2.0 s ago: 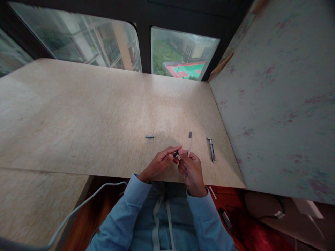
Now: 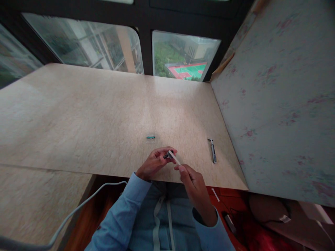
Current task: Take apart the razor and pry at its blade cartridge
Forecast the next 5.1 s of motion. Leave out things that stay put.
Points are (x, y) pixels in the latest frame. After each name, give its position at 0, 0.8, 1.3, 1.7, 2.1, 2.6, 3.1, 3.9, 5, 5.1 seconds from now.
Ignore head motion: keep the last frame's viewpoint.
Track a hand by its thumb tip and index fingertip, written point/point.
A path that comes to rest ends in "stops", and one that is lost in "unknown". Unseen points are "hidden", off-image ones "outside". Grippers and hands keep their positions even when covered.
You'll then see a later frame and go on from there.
white toothbrush with dark bristles: (179, 164) (180, 164) (184, 163) (180, 164) (183, 163) (183, 162) (183, 162) (181, 164) (186, 162) (186, 162)
right hand: (181, 167)/(173, 170) (178, 168)/(172, 166) (182, 166)/(175, 165) (179, 167)/(172, 167) (181, 166)/(175, 167) (182, 165)/(176, 166) (182, 166)/(177, 169) (180, 167)/(174, 167) (185, 165)/(179, 166) (185, 166)/(178, 166)

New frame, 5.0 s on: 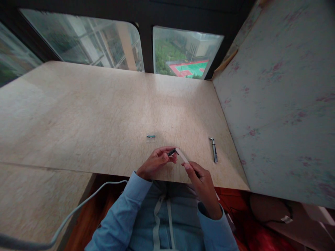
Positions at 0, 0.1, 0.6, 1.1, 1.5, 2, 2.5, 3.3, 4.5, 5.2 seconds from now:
white toothbrush with dark bristles: (187, 162) (187, 162) (186, 162) (189, 161) (187, 162) (185, 163) (186, 163) (186, 164) (190, 163) (195, 161)
left hand: (167, 157)/(176, 149) (168, 157)/(176, 150) (168, 156)/(176, 150) (170, 158)/(177, 150) (171, 157)/(178, 151) (171, 157)/(179, 150) (170, 155)/(177, 151) (170, 152)/(178, 149) (171, 153)/(179, 149) (170, 149)/(178, 147)
right hand: (186, 165)/(179, 166) (186, 165)/(179, 166) (185, 165)/(179, 170) (187, 164)/(184, 171) (185, 165)/(180, 170) (184, 166)/(178, 167) (185, 166)/(179, 167) (185, 167)/(180, 170) (188, 164)/(183, 170) (194, 162)/(188, 164)

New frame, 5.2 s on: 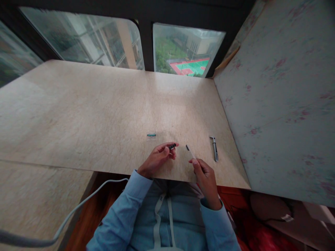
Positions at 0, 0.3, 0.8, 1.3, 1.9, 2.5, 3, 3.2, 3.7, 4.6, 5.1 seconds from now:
white toothbrush with dark bristles: (195, 160) (194, 159) (194, 161) (198, 163) (206, 159) (223, 150) stops
black and green razor cartridge: (172, 146) (172, 146) (172, 146) (174, 148) (192, 144) (202, 153) (209, 153) (210, 154) (235, 161) (232, 162) (233, 165)
left hand: (170, 148)/(178, 145) (171, 148)/(178, 145) (171, 148)/(178, 146) (174, 149)/(178, 146) (198, 148)/(193, 142) (209, 157)/(203, 152) (216, 157)/(210, 152) (217, 158)/(210, 152) (240, 167)/(232, 158) (235, 169)/(230, 155) (185, 155)/(176, 161)
right hand: (193, 160)/(188, 163) (192, 160)/(188, 164) (192, 161)/(191, 171) (195, 163)/(193, 170) (205, 162)/(203, 154) (225, 153)/(219, 150) (224, 153)/(220, 153) (228, 160)/(225, 158) (234, 185)/(230, 181) (235, 185)/(230, 182) (228, 185)/(222, 181)

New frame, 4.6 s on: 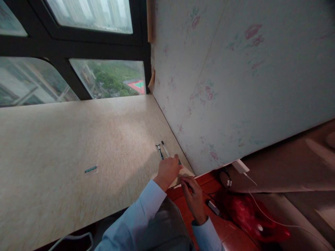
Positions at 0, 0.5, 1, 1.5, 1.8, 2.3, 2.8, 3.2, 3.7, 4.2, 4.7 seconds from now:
black and green razor cartridge: (91, 169) (91, 169) (91, 169) (91, 169) (91, 169) (91, 175) (91, 177) (92, 176) (92, 173) (92, 169) (143, 157)
left hand: (182, 167)/(177, 156) (132, 177)/(123, 188) (83, 188)/(71, 207) (91, 179)/(82, 171) (95, 178)/(90, 166) (92, 179)/(90, 171) (94, 179)/(93, 171) (96, 180)/(94, 170) (95, 179)/(94, 171) (94, 181)/(93, 171) (80, 172)/(83, 171)
right hand: (183, 182)/(180, 181) (176, 186)/(172, 184) (156, 184)/(157, 184) (121, 178)/(126, 181) (101, 177)/(105, 177) (93, 175)/(99, 173) (96, 175)/(102, 176) (96, 177)/(103, 175) (96, 176)/(104, 174) (96, 170)/(98, 169) (143, 160)/(145, 159)

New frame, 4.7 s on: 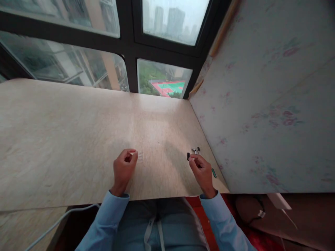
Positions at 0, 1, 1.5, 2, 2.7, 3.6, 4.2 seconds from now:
black and green razor cartridge: (188, 156) (207, 165) (189, 161) (184, 159) stops
silver and black razor handle: (195, 153) (193, 160) (173, 171) (171, 174) (167, 164) (169, 168) (169, 168)
left hand: (137, 151)/(136, 151) (194, 156)/(191, 158) (174, 167)/(174, 164) (171, 164)/(176, 166) (175, 161)/(174, 165) (171, 163)/(177, 165) (168, 160)/(174, 171)
right hand: (189, 158)/(187, 158) (209, 167)/(204, 166) (189, 162)/(186, 162) (184, 161)/(183, 160) (184, 161)/(179, 162) (186, 162)/(179, 159) (186, 161)/(176, 158)

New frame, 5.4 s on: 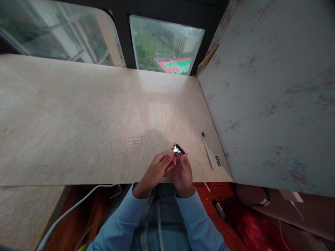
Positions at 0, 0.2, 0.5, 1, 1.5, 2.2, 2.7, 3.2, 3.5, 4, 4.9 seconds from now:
black and green razor cartridge: (180, 149) (180, 150) (181, 150) (181, 150) (180, 151) (180, 152) (181, 153) (182, 159) (183, 159) (185, 164) (185, 155)
silver and black razor handle: (172, 156) (173, 157) (173, 157) (174, 157) (174, 158) (175, 158) (175, 158) (175, 163) (177, 163) (179, 167) hidden
left hand: (174, 151)/(174, 164) (174, 151)/(175, 165) (175, 151)/(175, 165) (175, 152)/(175, 166) (175, 153)/(174, 168) (177, 155)/(175, 168) (178, 157)/(177, 167) (176, 161)/(175, 174) (179, 163)/(180, 170) (183, 169)/(178, 179) unknown
right hand: (184, 153)/(173, 146) (185, 153)/(173, 148) (185, 153)/(174, 148) (185, 154)/(174, 147) (184, 154)/(174, 149) (184, 157)/(177, 149) (184, 156)/(176, 149) (187, 165)/(178, 151) (184, 166)/(179, 153) (189, 170)/(178, 158) (189, 161)/(182, 151)

